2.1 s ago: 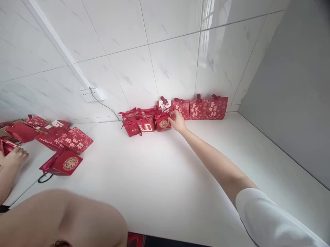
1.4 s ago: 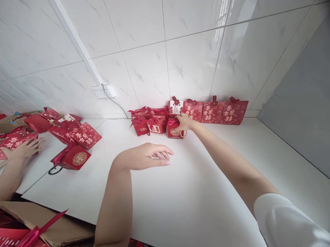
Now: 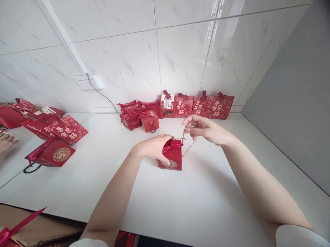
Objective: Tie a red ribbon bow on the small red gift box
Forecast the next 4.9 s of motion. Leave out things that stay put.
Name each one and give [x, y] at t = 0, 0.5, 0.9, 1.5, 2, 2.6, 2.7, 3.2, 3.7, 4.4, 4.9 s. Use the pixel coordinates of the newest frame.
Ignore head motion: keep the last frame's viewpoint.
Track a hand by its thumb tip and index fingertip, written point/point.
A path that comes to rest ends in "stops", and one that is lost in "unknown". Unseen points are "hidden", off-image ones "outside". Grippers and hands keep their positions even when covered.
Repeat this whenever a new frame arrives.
small red gift box with ribbon bow and gold rope handles: [171, 155] [164, 127] [158, 128] [177, 133] [175, 123] [175, 124] [176, 125] [172, 128] [165, 131] [168, 128] [174, 127]
left hand: [174, 168]/[177, 138] [159, 146]/[157, 108] [156, 142]/[157, 111] [160, 137]/[164, 112] [160, 115]/[166, 111] [170, 129]/[164, 117] [169, 128]/[165, 117] [162, 121]/[163, 117] [167, 129]/[157, 119] [160, 119]/[161, 114] [169, 127]/[164, 112]
right hand: [185, 132]/[183, 128] [211, 110]/[214, 111] [204, 116]/[201, 115] [186, 135]/[172, 124] [181, 126]/[183, 108] [186, 120]/[183, 107] [186, 120]/[184, 107] [190, 121]/[186, 106] [165, 151]/[167, 118] [175, 137]/[183, 104] [178, 141]/[185, 101]

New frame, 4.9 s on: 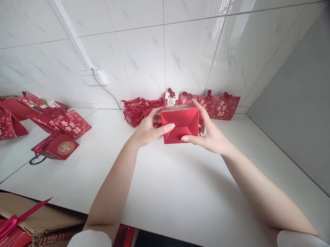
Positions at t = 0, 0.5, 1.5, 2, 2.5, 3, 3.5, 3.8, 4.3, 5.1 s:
small red gift box with ribbon bow and gold rope handles: [180, 124] [177, 123] [175, 132] [172, 133] [172, 134] [167, 148] [168, 151] [168, 153] [170, 154] [170, 155]
left hand: [174, 124]/[169, 109] [174, 140]/[166, 105] [165, 133]/[162, 126] [158, 136]/[154, 123] [155, 128]/[158, 124] [154, 126]/[154, 126] [165, 141]/[163, 133] [167, 144]/[169, 140] [170, 148]/[170, 147] [173, 143]/[173, 146]
right hand: [184, 138]/[192, 99] [182, 139]/[186, 106] [186, 129]/[184, 130] [190, 127]/[190, 125] [185, 128]/[184, 123] [187, 121]/[187, 120] [184, 153]/[186, 154] [183, 144]/[182, 143] [178, 141]/[181, 144] [179, 146]/[176, 142]

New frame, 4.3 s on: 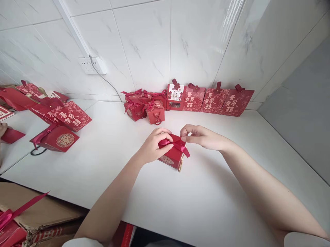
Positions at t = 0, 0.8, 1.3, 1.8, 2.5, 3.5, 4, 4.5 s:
small red gift box with ribbon bow and gold rope handles: [172, 152] [172, 154] [173, 155] [176, 155] [177, 153] [178, 152] stops
left hand: [172, 145]/[173, 144] [175, 140]/[175, 143] [174, 139]/[173, 144] [176, 140]/[175, 143] [175, 137]/[175, 144] [177, 147]/[181, 147] [176, 145]/[181, 143] [176, 145]/[177, 142]
right hand: [182, 139]/[184, 141] [182, 144]/[179, 139] [180, 141]/[183, 139] [188, 138]/[180, 136] [186, 139]/[183, 133] [189, 132]/[190, 134] [187, 139]/[187, 134] [185, 131]/[185, 129]

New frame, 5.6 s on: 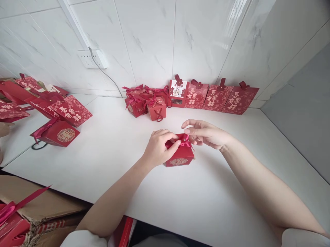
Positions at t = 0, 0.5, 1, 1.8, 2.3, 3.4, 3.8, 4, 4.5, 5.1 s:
small red gift box with ribbon bow and gold rope handles: [179, 151] [179, 151] [179, 151] [179, 151] [176, 148] [174, 147] stops
left hand: [179, 141]/[178, 143] [177, 138]/[179, 141] [168, 130]/[166, 135] [170, 151]/[162, 151] [167, 136]/[161, 138] [166, 138]/[167, 138] [170, 137]/[169, 140] [169, 133]/[171, 136] [165, 130]/[166, 124] [166, 130]/[164, 130]
right hand: [184, 133]/[184, 131] [182, 132]/[182, 133] [189, 130]/[181, 128] [184, 136]/[177, 130] [184, 134]/[181, 135] [176, 147]/[183, 150] [178, 144]/[172, 139] stops

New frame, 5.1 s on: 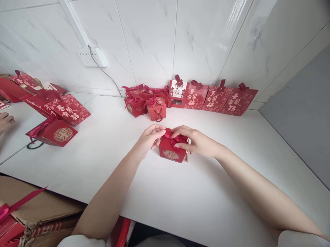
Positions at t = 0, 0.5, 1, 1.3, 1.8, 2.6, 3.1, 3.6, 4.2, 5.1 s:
left hand: [166, 131]/[164, 131] [168, 135]/[158, 143] [168, 136]/[159, 143] [169, 135]/[158, 142] [168, 134]/[160, 140] [167, 135]/[162, 136] [164, 139]/[167, 143] [160, 140]/[167, 143] [160, 142]/[166, 150] [170, 137]/[170, 134]
right hand: [178, 145]/[172, 140] [178, 145]/[170, 142] [185, 129]/[182, 129] [188, 136]/[187, 137] [185, 134]/[185, 135] [185, 134]/[183, 137] [175, 140]/[174, 140] [178, 141]/[177, 141] [177, 141]/[178, 141] [188, 143]/[186, 143]

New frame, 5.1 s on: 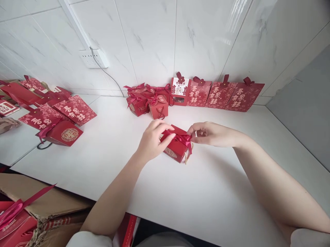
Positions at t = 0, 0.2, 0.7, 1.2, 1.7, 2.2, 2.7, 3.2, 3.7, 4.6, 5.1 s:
left hand: [172, 134]/[173, 131] [176, 136]/[179, 134] [175, 137]/[176, 137] [173, 138]/[174, 138] [177, 136]/[175, 134] [168, 130]/[158, 139] [169, 132]/[162, 139] [170, 137]/[169, 135] [168, 136]/[165, 138] [168, 135]/[162, 141] [165, 135]/[159, 141]
right hand: [191, 140]/[189, 140] [186, 141]/[186, 141] [181, 130]/[185, 128] [182, 132]/[176, 121] [187, 132]/[182, 126] [184, 120]/[191, 133] [181, 127]/[191, 134] [181, 127]/[190, 134] [181, 130]/[192, 136] [184, 134]/[192, 139] [183, 132]/[191, 135]

